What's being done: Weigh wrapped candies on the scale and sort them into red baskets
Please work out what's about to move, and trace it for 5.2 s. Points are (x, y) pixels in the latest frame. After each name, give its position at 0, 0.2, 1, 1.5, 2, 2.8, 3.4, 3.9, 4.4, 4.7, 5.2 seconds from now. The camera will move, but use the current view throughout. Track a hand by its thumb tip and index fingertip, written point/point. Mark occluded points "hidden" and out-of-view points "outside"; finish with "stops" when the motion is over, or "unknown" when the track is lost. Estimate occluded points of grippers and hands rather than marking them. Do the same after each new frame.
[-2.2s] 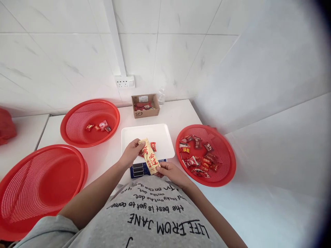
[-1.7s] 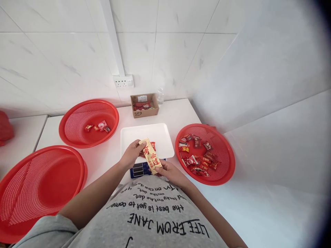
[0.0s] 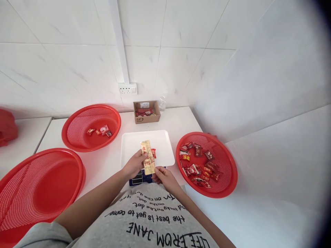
long cream-yellow candy packet: (148, 157) (138, 149) (140, 146) (141, 143) stops
left hand: (149, 154)/(151, 153) (141, 148)/(142, 145) (151, 163)/(150, 149) (155, 156)/(155, 148) (162, 170)/(162, 173) (164, 168)/(162, 172) stops
right hand: (155, 168)/(153, 173) (155, 171)/(153, 173) (156, 175)/(155, 174) (175, 169)/(173, 168) (187, 175)/(183, 172) (190, 159)/(188, 151) (208, 158)/(207, 153) (190, 154)/(189, 147) (186, 156)/(185, 156) (193, 149)/(193, 143) (192, 157)/(189, 153)

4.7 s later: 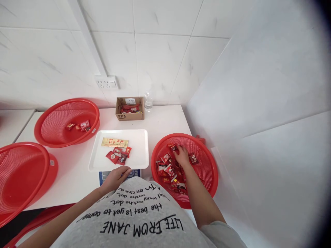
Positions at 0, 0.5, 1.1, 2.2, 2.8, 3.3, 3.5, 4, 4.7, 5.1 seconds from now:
flat red packet with white emblem: (112, 156) (112, 156) (112, 156) (112, 156) (112, 156) (112, 156) (112, 156) (112, 156) (108, 159) (105, 161)
dark red wrapped candy: hidden hidden (178, 162) (161, 162) (152, 166) (151, 169) (151, 171) (147, 169) (157, 170) (158, 173)
left hand: (131, 170)/(131, 174) (132, 170)/(131, 175) (133, 170)/(133, 174) (150, 162)/(152, 165) (150, 161)/(147, 167) (152, 162)/(149, 173) (153, 163)/(147, 173) (147, 158)/(142, 170) (119, 164)/(123, 160) (115, 159)/(112, 146)
right hand: (174, 151)/(176, 145) (172, 160)/(170, 156) (177, 161)/(175, 158) (158, 163)/(159, 156) (150, 168)/(151, 172) (146, 172)/(147, 176) (145, 174)/(146, 178) (145, 173)/(145, 177) (159, 168)/(158, 165) (155, 171)/(156, 168)

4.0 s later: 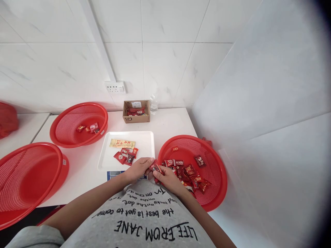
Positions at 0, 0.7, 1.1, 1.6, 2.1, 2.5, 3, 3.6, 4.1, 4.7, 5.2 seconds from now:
long cream-yellow candy packet: (123, 143) (123, 143) (123, 143) (123, 142) (123, 145) (127, 141) (123, 143) (135, 142) (114, 135) (111, 141) (107, 149)
flat red packet with white emblem: (120, 157) (115, 159) (112, 161) (107, 158) (100, 155) (94, 152) stops
orange-red wrapped candy: (135, 152) (135, 152) (135, 152) (135, 152) (133, 156) (131, 154) (123, 156) stops
dark red wrapped candy: (155, 168) (165, 170) (165, 174) hidden hidden hidden hidden hidden hidden hidden hidden
left hand: (155, 158)/(150, 169) (127, 164)/(131, 160) (123, 159)/(120, 146) (134, 158)/(135, 145) (130, 158)/(133, 146) (133, 157)/(138, 151) (127, 157)/(129, 155) (132, 147)/(137, 139) (112, 140)/(117, 134) (113, 147)/(116, 140) (117, 157)/(117, 146)
right hand: (153, 172)/(153, 176) (166, 168)/(165, 166) (162, 171)/(162, 168) (157, 174)/(162, 166) stops

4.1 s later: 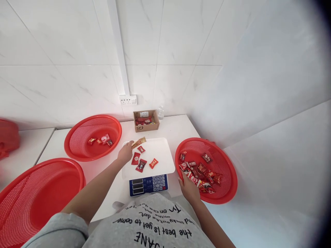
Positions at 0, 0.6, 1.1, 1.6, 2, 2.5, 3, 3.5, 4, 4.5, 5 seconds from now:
long cream-yellow candy packet: (138, 143) (139, 149) (139, 156) (142, 152) (138, 153) (138, 153) (138, 153) (138, 153) (138, 153) (145, 147) (145, 148)
flat red packet with white emblem: (136, 158) (136, 158) (136, 158) (136, 158) (142, 157) (137, 161) (126, 163) (131, 160) (162, 169) (184, 174) (183, 174)
orange-red wrapped candy: (154, 163) (154, 163) (154, 163) (154, 163) (154, 163) (154, 163) (152, 158) (149, 159) (149, 159) (151, 158) (153, 159)
small red wrapped candy: (141, 149) (141, 149) (141, 149) (141, 149) (141, 149) (141, 149) (149, 156) stops
left hand: (132, 149)/(135, 143) (134, 156)/(135, 149) (139, 165)/(136, 155) (145, 168)/(146, 158) (142, 159)/(146, 156) (136, 157)/(139, 159) (127, 158)/(131, 160) (135, 156)/(139, 159) (150, 172)/(151, 161) (152, 166)/(152, 155) (147, 160)/(146, 149)
right hand: (180, 178)/(181, 171) (180, 178)/(181, 171) (180, 178)/(181, 171) (180, 178)/(181, 171) (180, 178)/(181, 171) (174, 176)/(174, 168) (149, 173)/(146, 164) (149, 169)/(148, 159) (163, 172)/(162, 165) (185, 174)/(184, 169) (184, 175)/(183, 169)

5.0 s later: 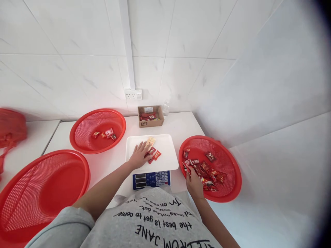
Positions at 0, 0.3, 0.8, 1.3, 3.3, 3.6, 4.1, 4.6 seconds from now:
red plastic mesh basket: (98, 131) (98, 131) (98, 131) (97, 131) (3, 160) (65, 172) stops
red plastic mesh basket: (42, 197) (42, 197) (42, 197) (42, 197) (42, 197) (98, 135) (102, 136) (102, 136)
dark red wrapped candy: (148, 158) (148, 158) (148, 158) (148, 158) (148, 158) (148, 158) (150, 157) (141, 147)
left hand: (151, 156)/(150, 145) (122, 154)/(117, 146) (100, 160)/(93, 152) (79, 161)/(87, 149) (76, 162)/(47, 159) (102, 156)/(100, 153) (153, 162)/(149, 146) (142, 148)/(142, 142)

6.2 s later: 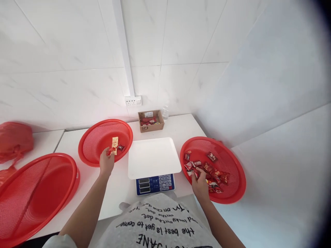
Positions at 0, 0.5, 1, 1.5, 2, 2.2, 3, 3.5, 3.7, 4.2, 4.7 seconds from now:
flat red packet with white emblem: (197, 173) (161, 159) (161, 159) (161, 159) (161, 159) (161, 159) (161, 159) (161, 159) (161, 159) (157, 159) (158, 159)
orange-red wrapped candy: (128, 150) (111, 144) stops
small red wrapped candy: (121, 155) (101, 153) stops
bunch of gold and red candies: hidden hidden hidden hidden hidden hidden hidden (150, 165) (146, 160) stops
red and white wrapped candy: hidden hidden hidden hidden hidden hidden hidden (173, 173) (166, 176) (161, 168) (161, 173)
right hand: (193, 172)/(195, 168) (173, 162)/(173, 153) (195, 180)/(196, 167) (211, 162)/(211, 163) (206, 176)/(209, 172) (203, 186)/(208, 172) unknown

